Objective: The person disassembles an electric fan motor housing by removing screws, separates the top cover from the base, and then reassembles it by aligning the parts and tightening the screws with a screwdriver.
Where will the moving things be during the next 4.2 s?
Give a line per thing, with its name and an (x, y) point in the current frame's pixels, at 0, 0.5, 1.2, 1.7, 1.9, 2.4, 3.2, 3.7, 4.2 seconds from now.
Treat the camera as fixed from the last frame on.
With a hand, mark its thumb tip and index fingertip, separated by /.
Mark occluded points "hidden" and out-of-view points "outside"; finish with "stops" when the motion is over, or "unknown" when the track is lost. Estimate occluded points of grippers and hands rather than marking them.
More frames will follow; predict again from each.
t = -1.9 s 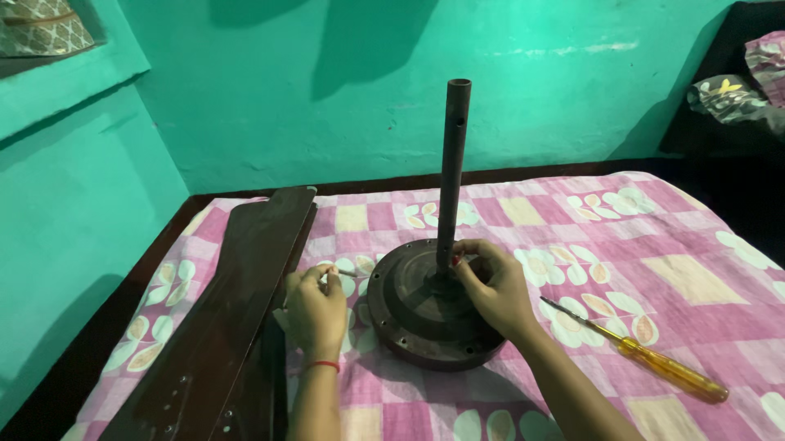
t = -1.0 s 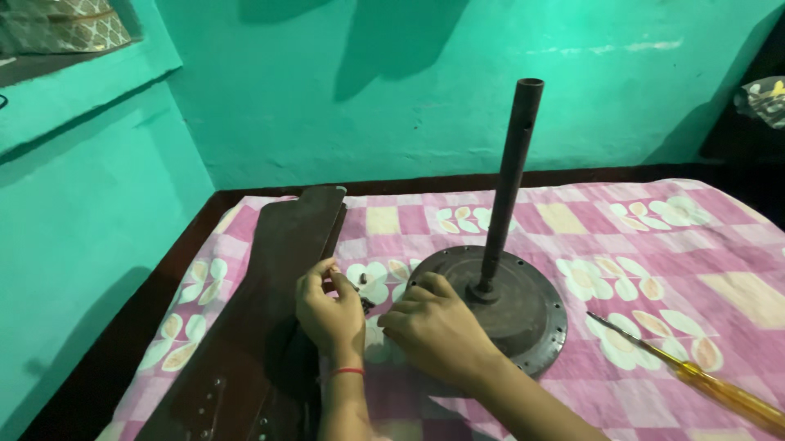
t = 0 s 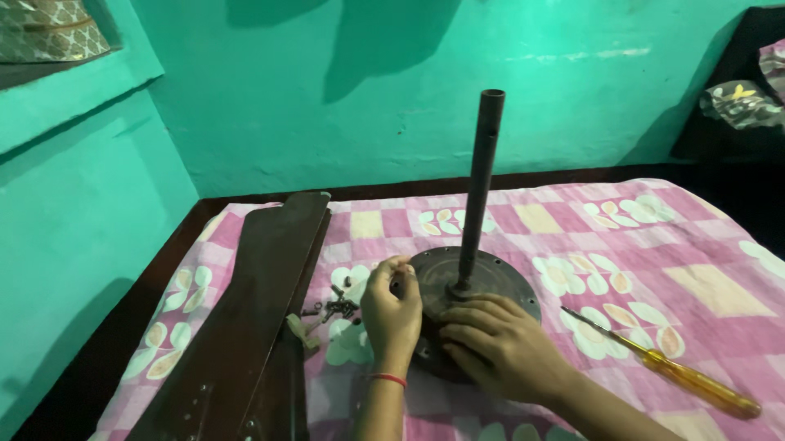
fan motor base bowl with silver ring: (444, 371) (498, 371) (490, 373) (489, 368) (487, 371) (483, 369) (485, 369) (492, 369) (496, 368)
yellow-handled screwdriver: (660, 363) (660, 363) (660, 363) (660, 363) (660, 363) (660, 363) (660, 363) (615, 328) (657, 367)
left hand: (408, 268)/(405, 260) (395, 272)/(401, 262) (394, 285)/(401, 263) (465, 370)/(405, 278) (468, 381)/(404, 276) (474, 379)/(404, 282) (477, 381)/(407, 282) (476, 382)/(409, 284) (483, 378)/(417, 285)
right hand: (452, 351)/(446, 331) (514, 335)/(524, 280) (497, 381)/(547, 269) (499, 385)/(546, 269) (501, 382)/(546, 264) (499, 384)/(540, 267) (499, 385)/(536, 271) (592, 327)/(594, 318) (579, 346)/(572, 327)

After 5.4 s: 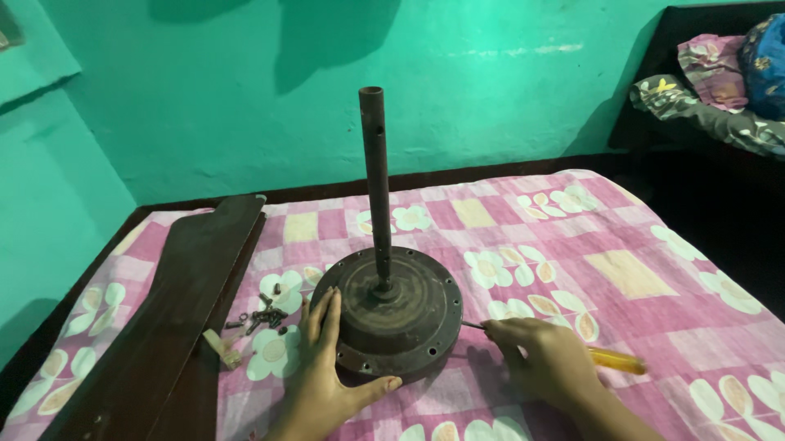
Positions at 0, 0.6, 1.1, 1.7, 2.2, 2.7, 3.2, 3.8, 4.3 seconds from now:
fan motor base bowl with silver ring: (411, 375) (397, 376) (415, 374) (413, 375) (393, 376) (396, 376) (382, 380) (384, 377) (400, 373)
yellow-handled screwdriver: (577, 353) (564, 372) (581, 345) (559, 361) (541, 366) (554, 363) (547, 356) (543, 342) (545, 321)
left hand: (395, 385)/(330, 295) (414, 381)/(351, 299) (415, 377)/(387, 307) (395, 386)/(378, 324) (398, 383)/(359, 295) (420, 384)/(363, 298) (418, 373)/(381, 308) (402, 379)/(378, 315) (390, 335)/(348, 279)
right hand: (494, 346)/(485, 325) (487, 350)/(478, 328) (503, 346)/(489, 330) (488, 342)/(477, 322) (485, 346)/(472, 334) (489, 367)/(460, 333) (479, 358)/(458, 349) (483, 331)/(466, 316) (476, 320)/(461, 306)

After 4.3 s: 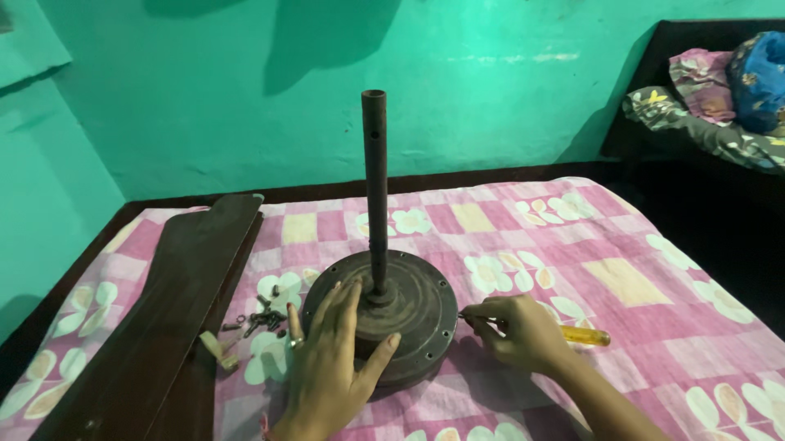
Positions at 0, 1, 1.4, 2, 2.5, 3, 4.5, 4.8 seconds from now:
fan motor top cover with rod: (379, 295) (384, 295) (360, 291) (361, 291) (408, 272) (484, 274) (518, 252) (513, 254)
fan motor base bowl with silver ring: (405, 381) (367, 381) (367, 381) (296, 345) (340, 310) (362, 311) (372, 322) (371, 327)
yellow-handled screwdriver: (552, 331) (428, 368) stops
left hand: (392, 340)/(351, 282) (369, 227)/(400, 260) (272, 257)/(304, 261) (292, 278)/(327, 265) (289, 276)/(328, 266) (306, 274)/(333, 270) (314, 285)/(330, 271) (313, 287)/(330, 276)
right hand: (477, 327)/(462, 311) (481, 332)/(470, 310) (403, 269)/(393, 243) (385, 229)/(376, 271) (514, 184)/(463, 226) (588, 223)/(542, 244) (635, 196)/(619, 195) (539, 191)/(569, 189)

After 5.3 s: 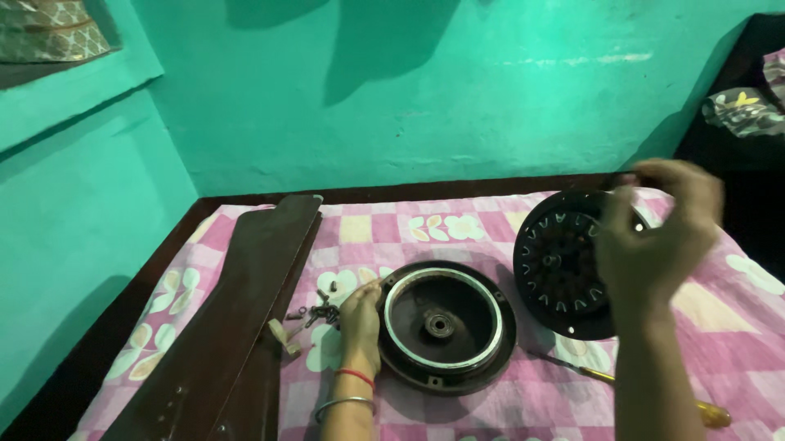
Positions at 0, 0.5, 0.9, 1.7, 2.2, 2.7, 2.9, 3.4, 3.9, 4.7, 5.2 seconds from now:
fan motor base bowl with silver ring: (443, 326) (438, 324) (428, 328) (431, 329) (437, 326) (440, 300) (449, 305) (440, 335) (441, 334) (454, 335) (440, 334)
left hand: (375, 288)/(384, 280) (371, 291)/(381, 277) (379, 322)/(365, 314) (351, 313)/(374, 300) (375, 321)/(384, 318) (343, 301)/(373, 282) (339, 295)/(371, 286) (362, 293)/(381, 274) (345, 311)/(385, 303) (389, 331)/(391, 288) (387, 320)/(372, 278)
right hand: (629, 189)/(637, 179) (441, 286)/(468, 254) (400, 312)/(424, 257) (433, 309)/(453, 257) (483, 302)/(494, 317) (569, 285)/(517, 280) (610, 287)/(544, 296) (516, 270)/(495, 274) (503, 289)/(493, 296) (548, 274)/(510, 279) (512, 286)/(487, 278)

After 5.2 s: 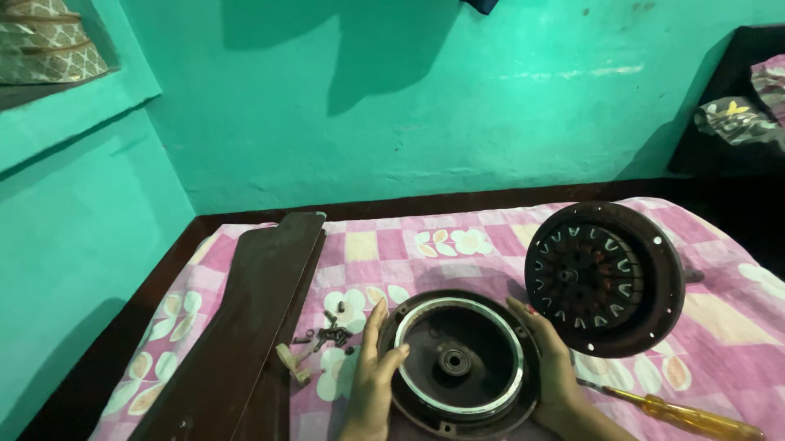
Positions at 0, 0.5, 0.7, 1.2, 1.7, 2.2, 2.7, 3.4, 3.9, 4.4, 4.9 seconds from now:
fan motor top cover with rod: (605, 279) (605, 279) (605, 279) (605, 279) (605, 279) (605, 279) (608, 284) (616, 281) (627, 287) (622, 288) (618, 291)
left hand: (401, 349)/(383, 303) (378, 348)/(376, 325) (398, 384)/(370, 364) (395, 351)/(371, 327) (422, 377)/(373, 357) (415, 350)/(378, 316) (490, 399)/(481, 344) (647, 354)/(616, 259) (657, 355)/(688, 255) (699, 344)/(642, 245) (634, 338)/(691, 274)
right hand: (532, 310)/(503, 302) (541, 333)/(527, 326) (544, 320)/(513, 317) (502, 342)/(522, 313) (533, 331)/(508, 320) (512, 338)/(541, 301) (691, 251)/(656, 256) (710, 262)/(667, 256) (730, 263)/(694, 251) (716, 261)/(676, 286) (719, 261)/(674, 282)

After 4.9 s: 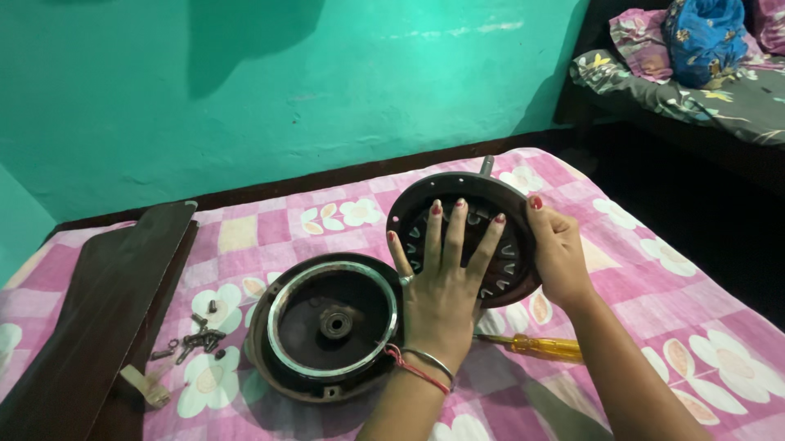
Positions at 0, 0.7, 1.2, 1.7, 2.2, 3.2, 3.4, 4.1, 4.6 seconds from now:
left hand: (476, 283)/(502, 216) (505, 296)/(462, 210) (516, 276)/(406, 208) (454, 282)/(481, 210) (485, 295)/(495, 214) (438, 272)/(488, 220) (439, 267)/(497, 214) (426, 268)/(495, 217) (516, 266)/(387, 213)

